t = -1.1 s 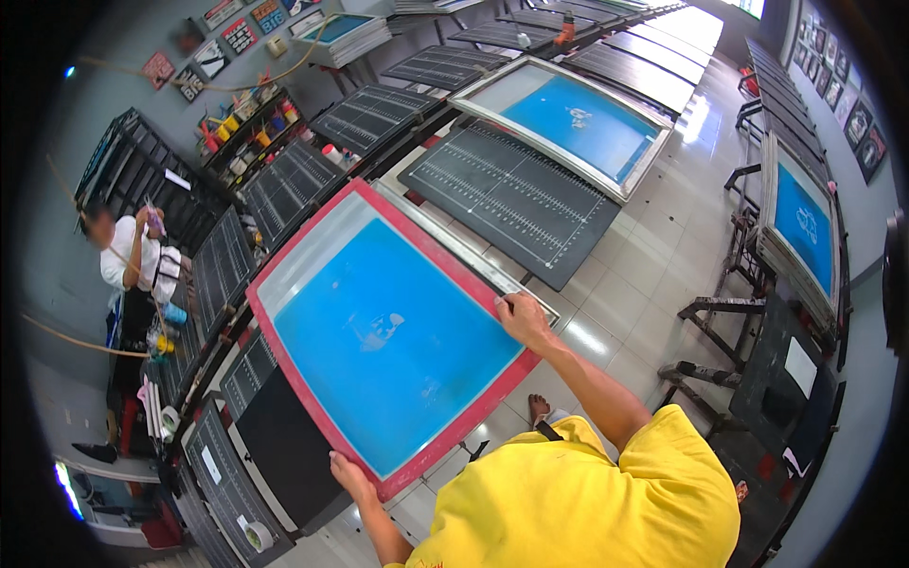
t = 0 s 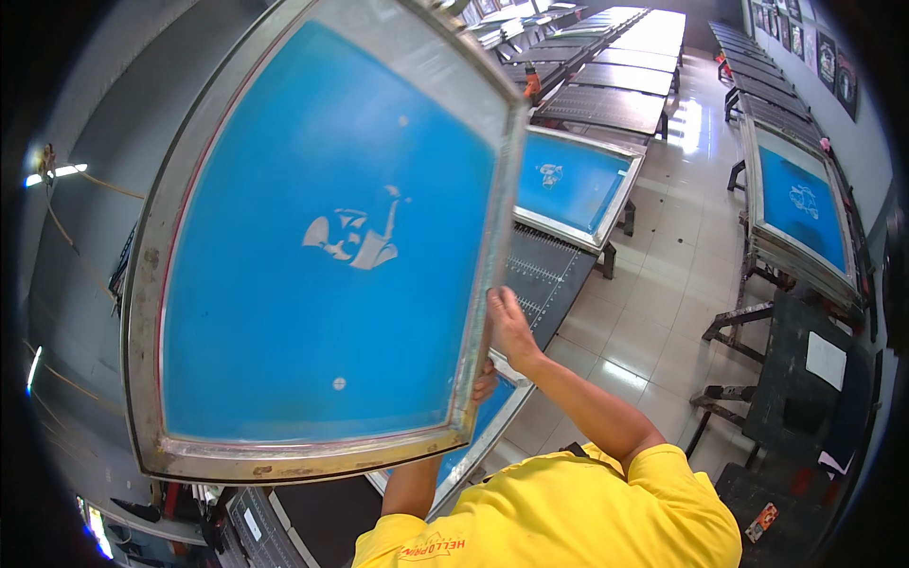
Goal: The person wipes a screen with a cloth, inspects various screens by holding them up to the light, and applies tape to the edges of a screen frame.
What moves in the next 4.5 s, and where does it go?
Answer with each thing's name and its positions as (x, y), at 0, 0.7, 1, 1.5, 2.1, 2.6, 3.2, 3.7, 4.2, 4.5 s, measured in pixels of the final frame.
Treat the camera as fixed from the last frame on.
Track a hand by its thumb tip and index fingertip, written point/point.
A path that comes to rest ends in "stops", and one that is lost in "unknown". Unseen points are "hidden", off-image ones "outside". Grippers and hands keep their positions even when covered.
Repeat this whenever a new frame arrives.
metal screen frame with blue mesh, scooter stencil and red tape on one side: (338, 227) (599, 74) (636, 84) (642, 100) (573, 227) (611, 224) (745, 132) (759, 86) (751, 64) (735, 65)
left hand: (435, 357)/(470, 365) (299, 233)/(333, 217) (372, 218)/(395, 205) (381, 229)/(403, 216) (382, 302)/(386, 292) (459, 320)/(467, 321) (635, 187)/(637, 191) (580, 183)/(584, 182) (525, 232)/(519, 234) (526, 233)/(519, 237)
right hand: (492, 291)/(490, 286) (739, 216)/(739, 205) (768, 242)/(777, 229) (774, 259)/(783, 245) (692, 306)/(705, 296) (733, 267)/(737, 258) (835, 214)/(838, 211) (834, 137)/(843, 143) (798, 99)/(805, 108) (771, 92)/(779, 101)

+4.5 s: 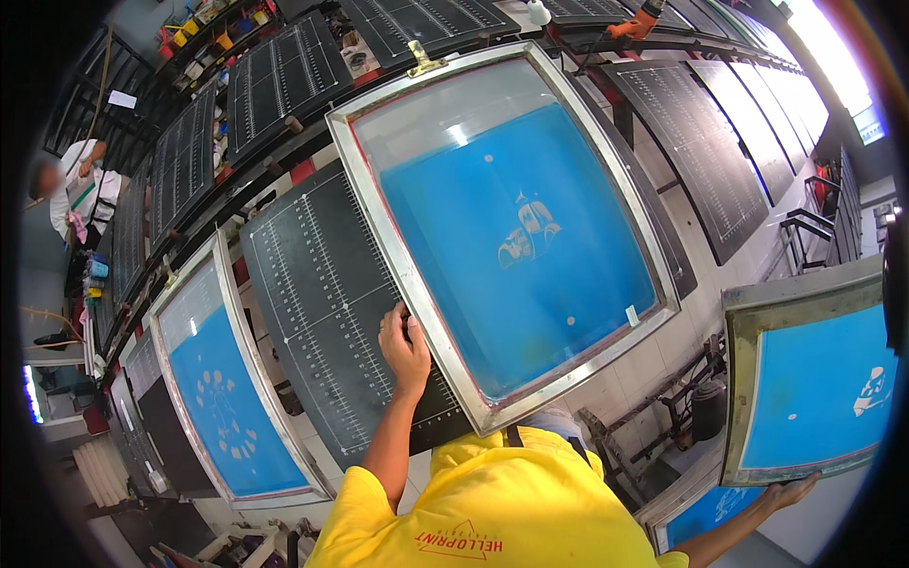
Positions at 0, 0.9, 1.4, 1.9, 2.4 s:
metal screen frame with blue mesh, scooter stencil and red tape on one side: (855, 379) (820, 309) (703, 217) (736, 247) (797, 292)
left hand: (412, 317)/(406, 303) (409, 319)/(403, 307) (421, 309)/(447, 285) (458, 307)/(470, 290) (529, 303)/(545, 283)
right hand: (822, 472)/(818, 465) (813, 400)/(810, 393) (770, 353)/(775, 346) (763, 379)/(775, 367) (782, 422)/(792, 413)

